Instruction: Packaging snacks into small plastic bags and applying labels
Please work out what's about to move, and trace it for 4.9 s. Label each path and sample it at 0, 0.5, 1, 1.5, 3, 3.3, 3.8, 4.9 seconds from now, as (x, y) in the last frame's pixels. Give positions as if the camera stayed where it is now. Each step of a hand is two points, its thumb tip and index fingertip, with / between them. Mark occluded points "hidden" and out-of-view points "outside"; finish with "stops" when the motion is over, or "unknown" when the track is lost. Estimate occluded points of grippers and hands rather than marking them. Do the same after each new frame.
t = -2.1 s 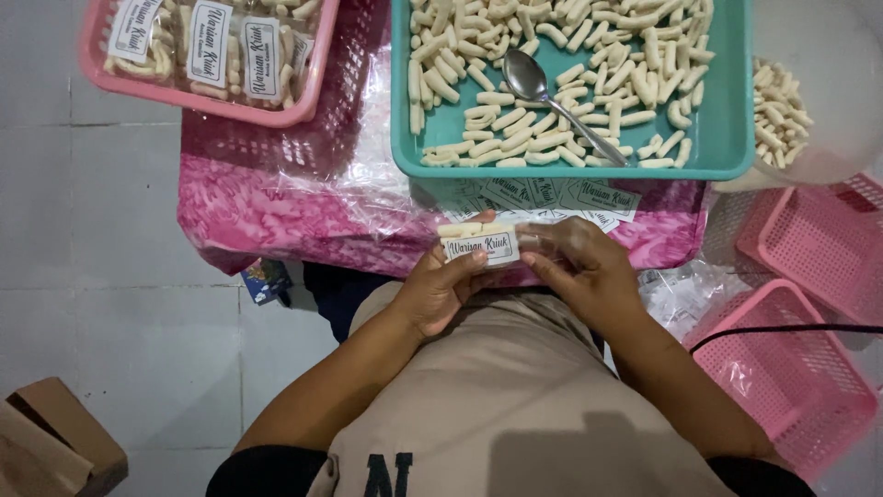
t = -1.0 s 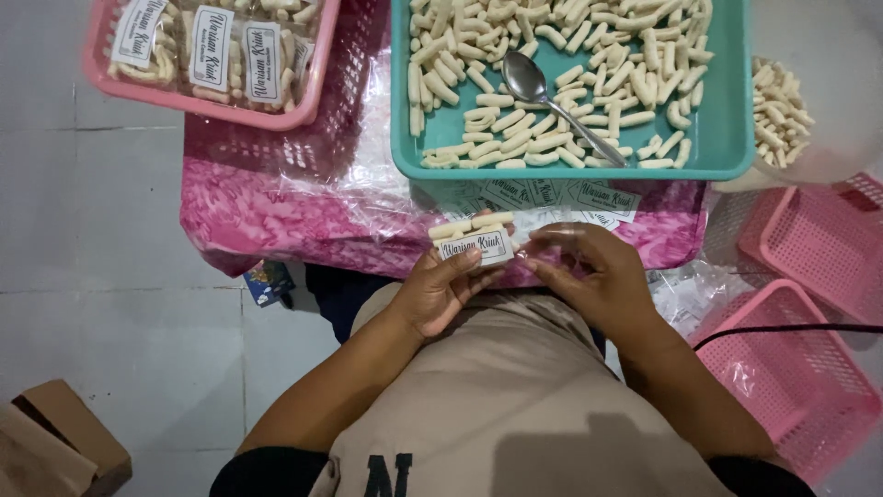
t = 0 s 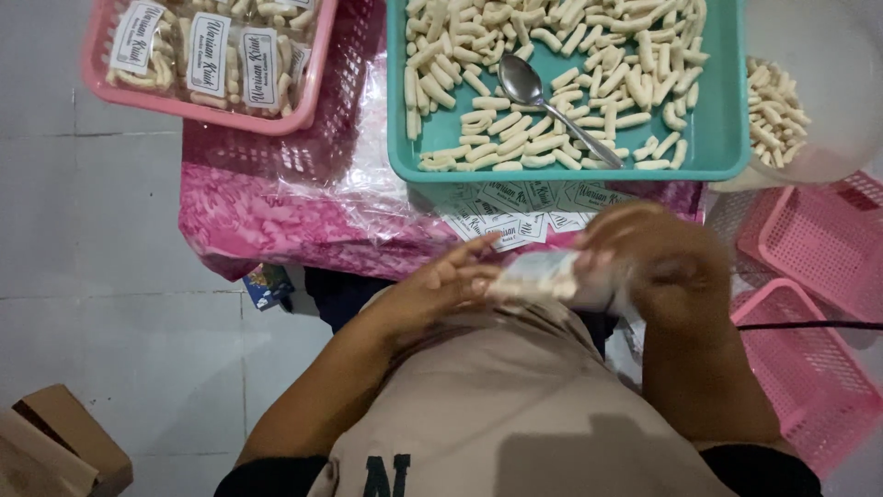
labeled clear bag of snack sticks: (538, 277) (508, 266) (498, 280) (491, 295) (501, 275) (498, 282) (491, 247) hidden
left hand: (487, 281)/(503, 234) (500, 268)/(497, 235) (488, 253)/(490, 240) (475, 264)/(478, 251) (452, 279)/(458, 233) (501, 312)/(499, 232) (492, 260)/(478, 226) outside
right hand: (605, 271)/(605, 273) (526, 245)/(528, 228) (507, 255)/(507, 237) (519, 264)/(516, 250) (527, 290)/(517, 224) (514, 287)/(507, 219) (497, 269)/(505, 246) (546, 264)/(535, 248)

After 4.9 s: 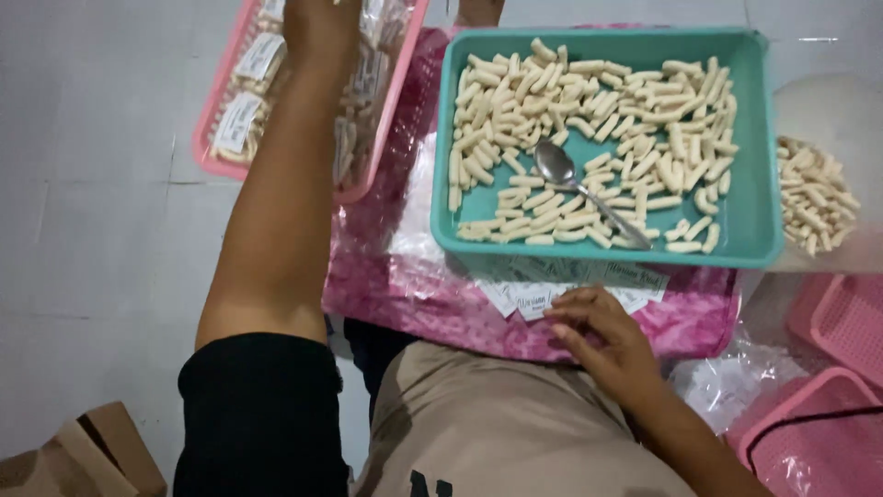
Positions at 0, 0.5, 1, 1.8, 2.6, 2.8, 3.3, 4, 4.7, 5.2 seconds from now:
small clear plastic bag, unlabeled: hidden hidden hidden (403, 233) (495, 297) (498, 306) (485, 302) (484, 327) (490, 336) (520, 271)
right hand: (559, 334)/(548, 317) (558, 320)/(546, 306) (562, 321)/(550, 305) (531, 335)/(522, 320) (536, 274)/(526, 272) (528, 287)/(518, 282) (506, 308)/(511, 271) (498, 358)/(501, 347) (487, 384)/(479, 363) (562, 295)/(544, 271)

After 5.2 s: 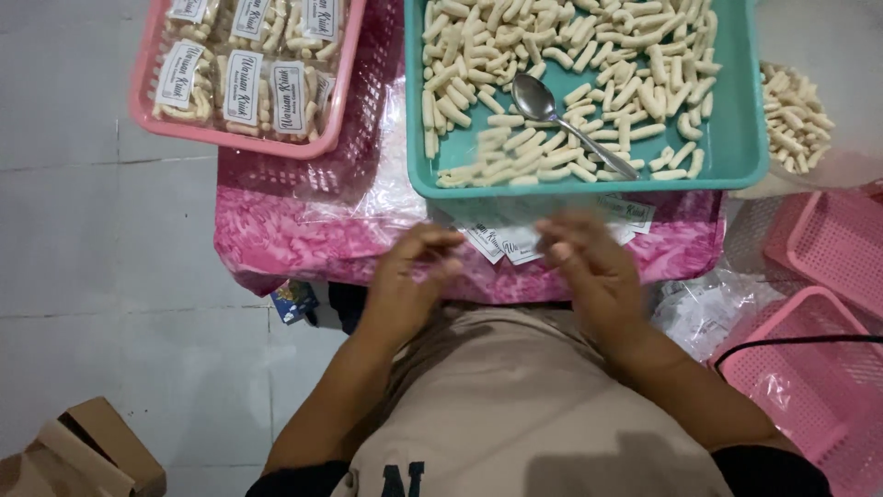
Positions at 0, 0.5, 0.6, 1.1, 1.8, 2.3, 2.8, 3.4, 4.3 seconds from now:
small clear plastic bag, unlabeled: (510, 228) (466, 257) (463, 256) (465, 264) (461, 258) (463, 262) (391, 215) (383, 197) (392, 198)
metal spoon: (560, 120) (560, 120) (560, 120) (560, 120) (560, 120) (560, 120) (562, 121) (578, 116) (756, 41)
left hand: (461, 263)/(458, 238) (453, 247)/(445, 251) (460, 251)/(449, 258) (472, 267)/(452, 265) (458, 274)/(433, 214) (435, 252)/(430, 182) (338, 172)/(361, 168) (331, 157)/(347, 150) (340, 152)/(350, 145)
right hand: (555, 247)/(536, 224) (527, 283)/(495, 269) (523, 275)/(493, 262) (530, 278)/(504, 288) (500, 282)/(489, 274) (497, 290)/(476, 260) (590, 181)/(583, 168) (632, 128)/(637, 117) (779, 67)/(792, 51)

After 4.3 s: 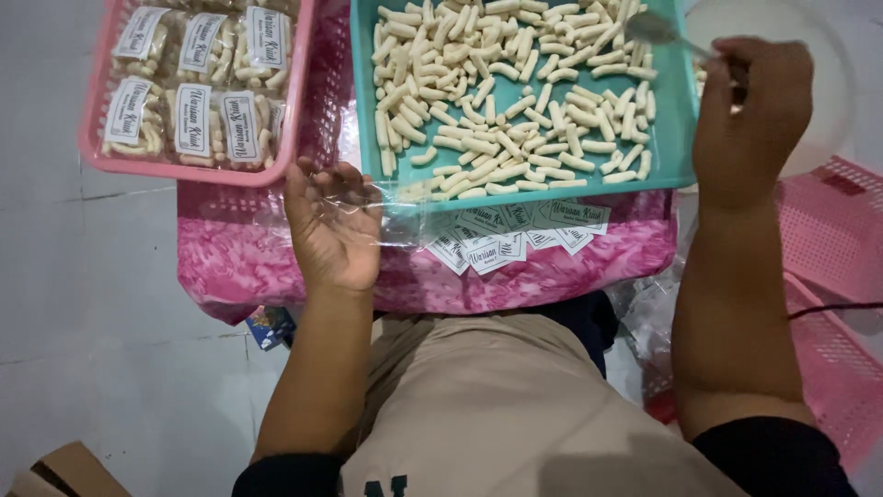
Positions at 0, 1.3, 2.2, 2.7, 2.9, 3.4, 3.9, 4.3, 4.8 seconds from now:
small clear plastic bag, unlabeled: (356, 214) (405, 154) (436, 126) (442, 123) (449, 119) (446, 105) stops
metal spoon: (684, 44) (681, 23) (604, 103) (609, 94) (601, 76) (525, 75) (650, 33) (587, 102) (615, 65)
left hand: (292, 173)/(303, 166) (341, 107)/(349, 108) (367, 86)/(378, 80) (373, 91)/(386, 91) (376, 91)/(390, 93) (391, 93)/(421, 98) stops
right hand: (711, 67)/(720, 52) (693, 6)/(696, 3) (646, 57)/(640, 53) (688, 38)/(680, 26) (698, 16)/outside (592, 46)/(594, 29) (714, 6)/outside (631, 62)/(621, 55) (707, 8)/(695, 3)

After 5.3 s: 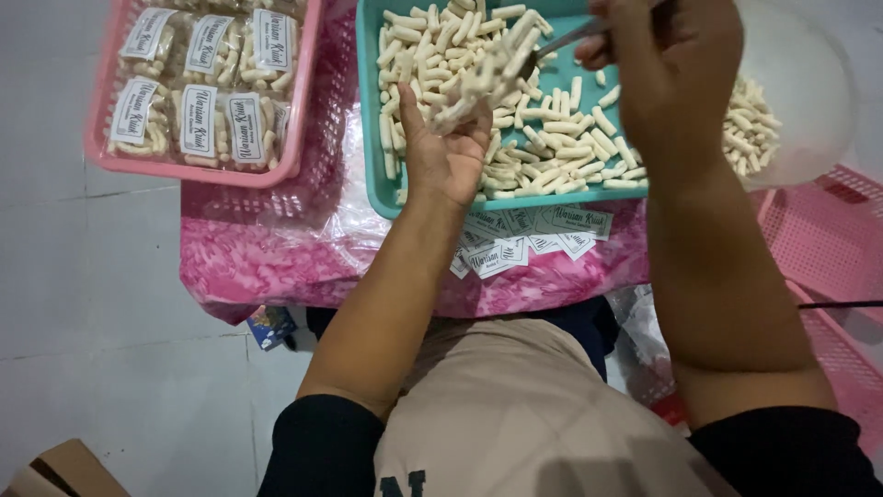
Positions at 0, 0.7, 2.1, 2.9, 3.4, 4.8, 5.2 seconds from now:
small clear plastic bag, unlabeled: (458, 99) (452, 96) (451, 96) (450, 89) (466, 98) (535, 113) (514, 137)
metal spoon: (556, 44) (546, 40) (551, 33) (615, 63) (512, 106) stops
left hand: (397, 90)/(445, 96) (395, 90)/(452, 99) (393, 94)/(450, 96) (384, 96)/(440, 88) (400, 103)/(468, 104) (507, 145)/(510, 135) (519, 158)/(515, 143)
right hand: outside (634, 40)/(653, 15) outside (699, 74)/(708, 63) (573, 138)/(579, 108) (565, 71)/(580, 72) (527, 129)/(545, 125)

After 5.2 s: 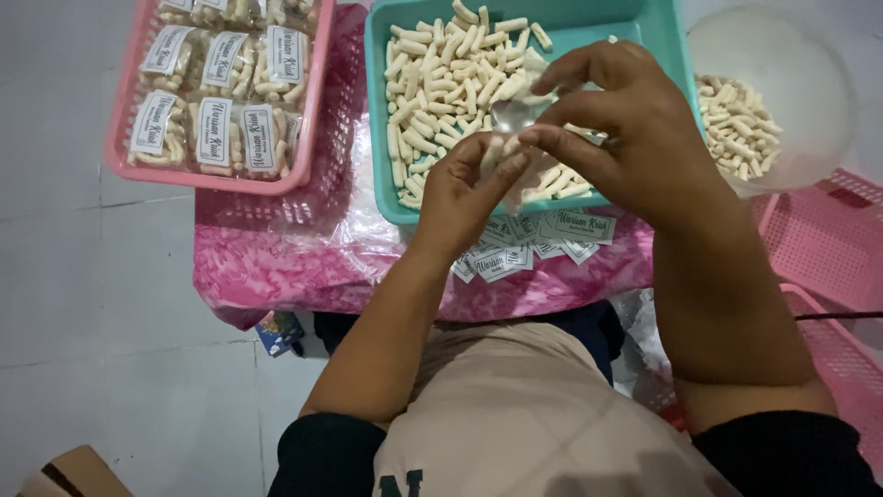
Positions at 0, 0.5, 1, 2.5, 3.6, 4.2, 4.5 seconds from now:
small clear plastic bag, unlabeled: (517, 145) (515, 153) (529, 139) (517, 156) (505, 166) (505, 166) (466, 126)
left hand: (522, 166)/(518, 151) (535, 192)/(525, 161) (528, 194)/(539, 173) (489, 173)/(495, 146) (487, 169)/(492, 160) (501, 210)/(502, 168) (475, 186)/(466, 144)
right hand: (530, 137)/(547, 133) (525, 128)/(540, 125) (539, 108)/(560, 104) (541, 153)/(545, 135) (529, 174)/(536, 158) (535, 156)/(547, 142) (589, 97)/(606, 81)

